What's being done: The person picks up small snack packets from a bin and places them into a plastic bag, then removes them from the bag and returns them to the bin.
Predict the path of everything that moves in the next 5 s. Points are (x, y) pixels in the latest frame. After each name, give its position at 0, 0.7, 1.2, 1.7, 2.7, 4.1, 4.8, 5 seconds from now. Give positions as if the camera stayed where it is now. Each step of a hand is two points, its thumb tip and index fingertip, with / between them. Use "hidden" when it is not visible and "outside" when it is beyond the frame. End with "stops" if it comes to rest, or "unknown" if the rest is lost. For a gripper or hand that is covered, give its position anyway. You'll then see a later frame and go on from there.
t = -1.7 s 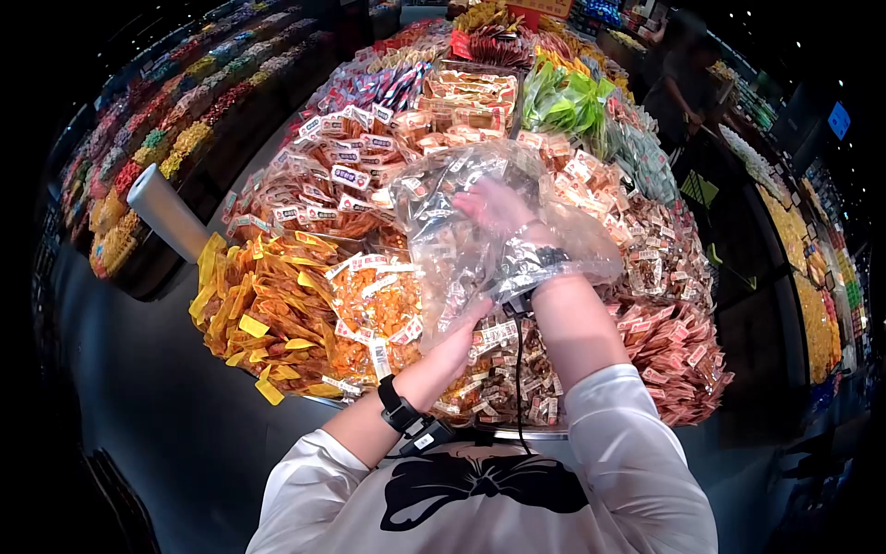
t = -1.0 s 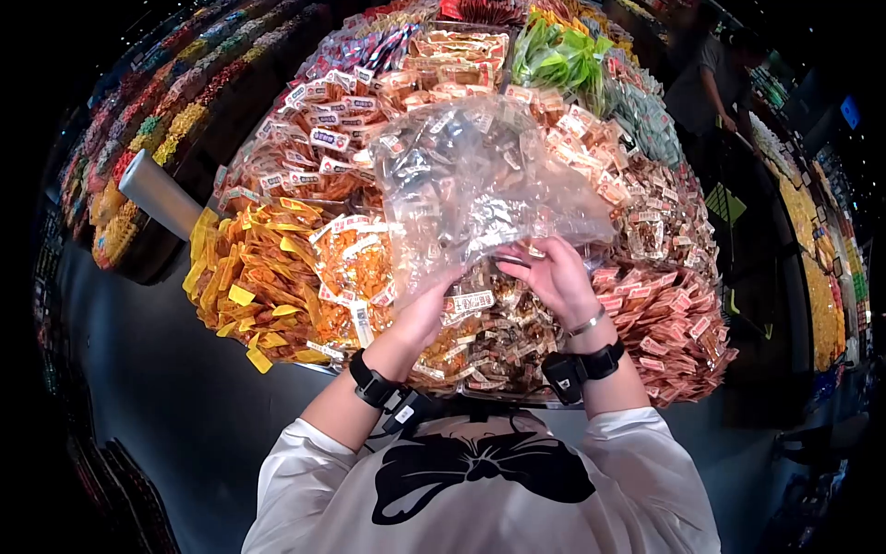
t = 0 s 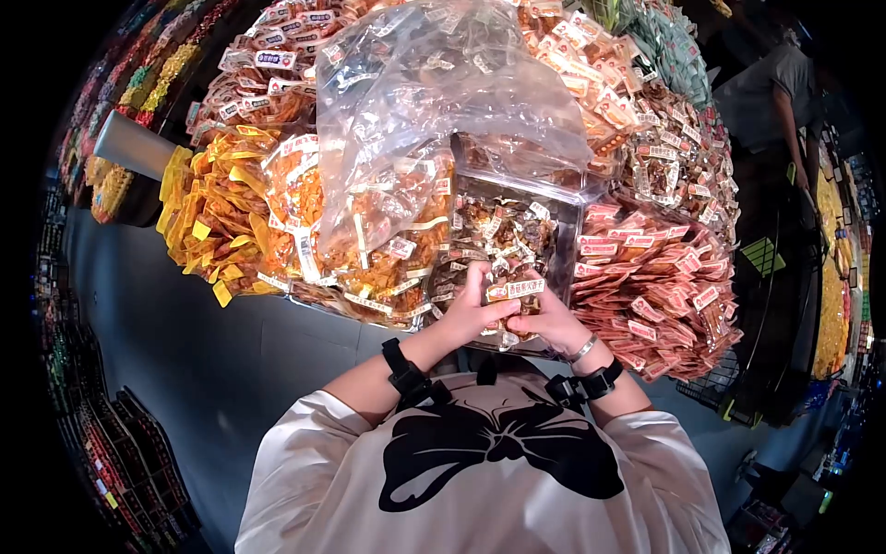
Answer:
large clear plastic bag of snacks: (433, 100) (433, 100) (433, 100) (433, 100) (433, 100) (421, 74) (429, 20) (424, 20)
small bunch of brown snack packets: (514, 298) (470, 220) (477, 222) (475, 223) (469, 215) hidden hidden hidden
left hand: (512, 298)/(499, 270) (488, 239)/(444, 206) (486, 246)/(453, 204) (485, 240)/(454, 217) (510, 260)/(517, 240) (326, 122)/(342, 53) outside outside
right hand: (507, 315)/(511, 264) (466, 222)/(463, 182) (469, 236)/(466, 192) (476, 226)/(461, 197) (464, 220)/(456, 202) (426, 107)/(425, 66) (393, 38)/(368, 25) (372, 18)/(353, 3)

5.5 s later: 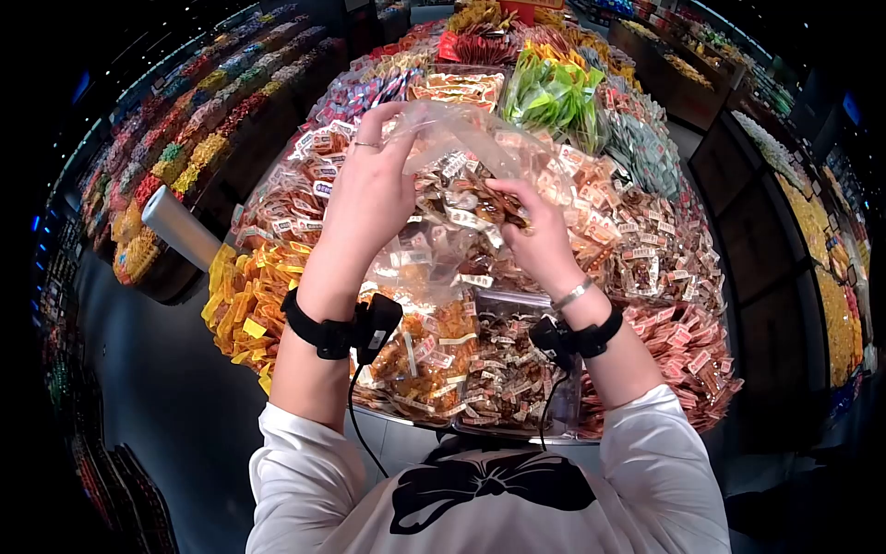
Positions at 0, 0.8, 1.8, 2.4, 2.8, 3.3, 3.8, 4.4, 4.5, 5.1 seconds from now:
large clear plastic bag of snacks: (467, 191) (459, 222) stops
handful of brown snack packets: (501, 205) (558, 385) (541, 384) (508, 382) (503, 388) (494, 391) (501, 384) (497, 403) (495, 405) (492, 396)
left hand: (399, 167)/(429, 114) (539, 403)/(534, 381) (515, 389)/(516, 389) (492, 384)/(503, 370) (485, 389)/(494, 382) (490, 394)/(495, 381) (494, 384)/(506, 374) (482, 395)/(495, 388) (478, 396)/(491, 389) (479, 392)/(483, 389)
right hand: (501, 228)/(490, 188) (570, 380)/(567, 378) (561, 385)/(560, 376) (545, 365)/(543, 359) (530, 387)/(531, 375) (508, 313)/(501, 308) (518, 382)/(508, 361) (513, 305)/(502, 296) (512, 304)/(501, 296) (510, 371)/(508, 361)

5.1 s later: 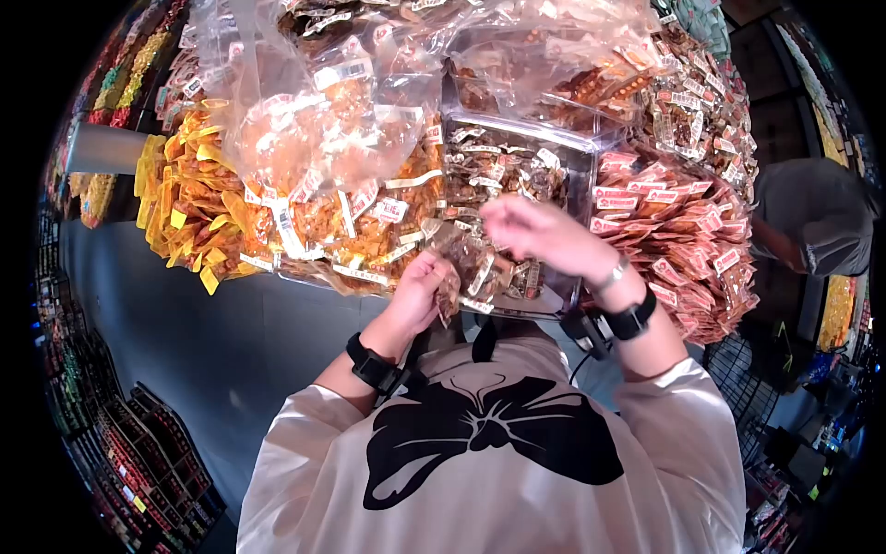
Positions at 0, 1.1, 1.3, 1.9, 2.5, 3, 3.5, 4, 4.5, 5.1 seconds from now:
large clear plastic bag of snacks: (381, 44) (381, 44) (381, 44) (381, 44) (381, 44) (381, 44) (381, 44) outside outside outside
handful of brown snack packets: (464, 266) (508, 267) (510, 269) (486, 278) (477, 280) (473, 274) (459, 352) hidden hidden hidden
left hand: (447, 258)/(453, 253) (491, 282)/(496, 277) (493, 288)/(503, 286) (479, 299)/(481, 291) (460, 303)/(463, 290) (454, 293)/(455, 284) (291, 183)/(243, 118) (250, 82)/outside (244, 65)/outside (251, 32)/outside
right hand: (489, 235)/(487, 217) (534, 293)/(544, 294) (533, 228)/(539, 229) (506, 280)/(500, 272) (501, 279)/(497, 275) (491, 284)/(493, 253) (405, 174)/(397, 148) outside outside outside

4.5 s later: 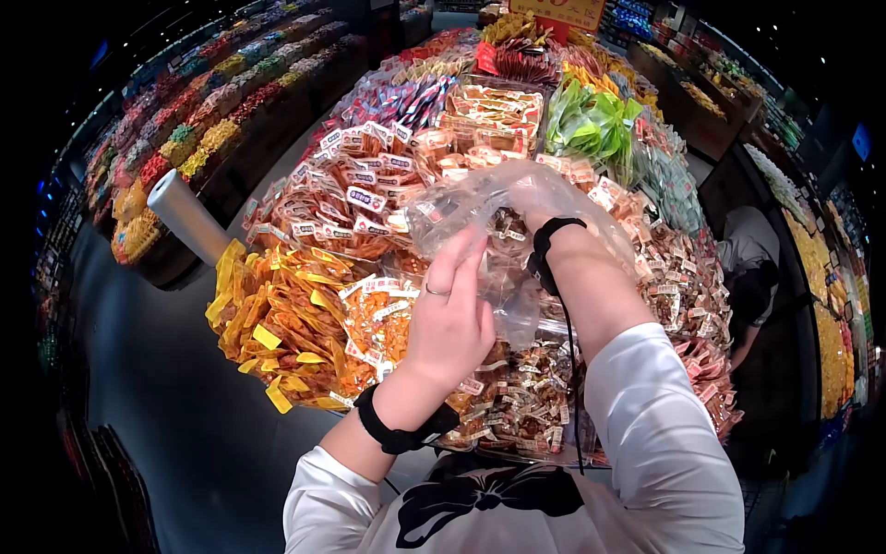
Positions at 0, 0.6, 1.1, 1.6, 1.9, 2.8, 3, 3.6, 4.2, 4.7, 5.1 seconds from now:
large clear plastic bag of snacks: (509, 233) (532, 235) (526, 242) (519, 239) (512, 274) stops
large handful of brown snack packets: hidden hidden hidden (509, 245) (600, 350) (580, 408) (572, 406) (578, 407) (580, 409) (568, 400) (560, 395)
left hand: (475, 298)/(479, 234) (487, 284)/(496, 222) (469, 289)/(487, 230) (478, 302)/(494, 256) (541, 442)/(550, 414) (550, 402)/(552, 396) (540, 389)/(553, 388) (555, 411)/(554, 383) (539, 398)/(534, 376) (540, 390)/(539, 378) (555, 382)/(532, 369)
right hand: (499, 178)/(502, 171) (517, 214)/(509, 203) (495, 241)/(502, 214) (493, 233)/(501, 206) (594, 348)/(591, 296) (606, 395)/(606, 373) (587, 399)/(598, 375) (601, 398)/(603, 374) (622, 394)/(611, 386) (592, 395)/(589, 384) (570, 396)/(569, 385)

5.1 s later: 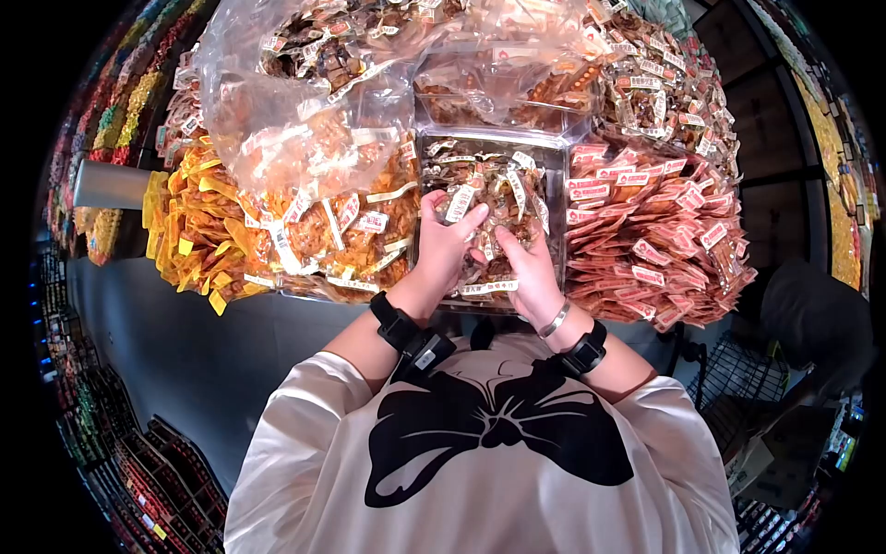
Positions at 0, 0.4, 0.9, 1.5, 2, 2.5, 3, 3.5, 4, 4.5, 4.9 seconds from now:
large handful of brown snack packets: (491, 222) (489, 221) (486, 221) (486, 230) (468, 217) (484, 235) (491, 251) (494, 246) (487, 246) (474, 250) (479, 257)
left hand: (478, 203)/(450, 190) (452, 203)/(438, 192) (455, 214)/(448, 190) (477, 247)/(475, 202) (465, 221)/(449, 199) (492, 240)/(479, 208) (493, 251)/(490, 223) (475, 260)/(492, 231) (478, 264)/(483, 243) (440, 257)/(445, 245) (487, 287)/(499, 273)
right hand: (502, 223)/(503, 206) (525, 213)/(524, 198) (508, 231)/(507, 209) (502, 248)/(506, 213) (499, 254)/(502, 222) (499, 273)/(499, 266) (496, 264)/(498, 262) (519, 220)/(514, 217) (489, 227)/(485, 222) (497, 228)/(488, 211) (494, 252)/(490, 256)

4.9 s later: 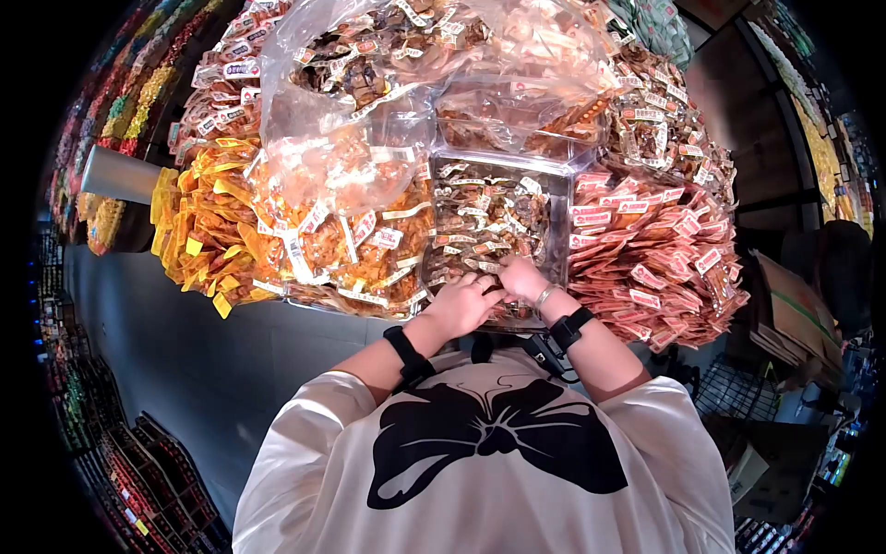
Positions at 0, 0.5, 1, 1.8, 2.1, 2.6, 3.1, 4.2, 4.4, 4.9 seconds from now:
large clear plastic bag of snacks: (401, 83) (401, 83) (401, 83) (401, 83) (401, 83) (401, 83) (401, 83) (401, 83) (401, 83) (379, 45)
large handful of brown snack packets: (485, 277) (487, 284) (487, 284) (492, 287) (490, 285) (493, 290) (498, 286) (436, 309) stops
left hand: (492, 306)/(504, 293) (472, 294)/(480, 286) (468, 292)/(474, 281) (474, 280)/(481, 259) (477, 284)/(481, 263) (475, 288)/(480, 262) (476, 283)/(487, 263) (469, 287)/(485, 271) (357, 195)/(336, 145) (273, 142)/(229, 67)
right hand: (499, 273)/(495, 276) (495, 271)/(501, 262) (499, 266)/(494, 254) (504, 281)/(509, 276) (490, 290)/(491, 286) (500, 282)/(504, 289) (516, 250)/(515, 235) (471, 235)/(463, 222) (376, 114)/(386, 89) (328, 83)/(343, 36)

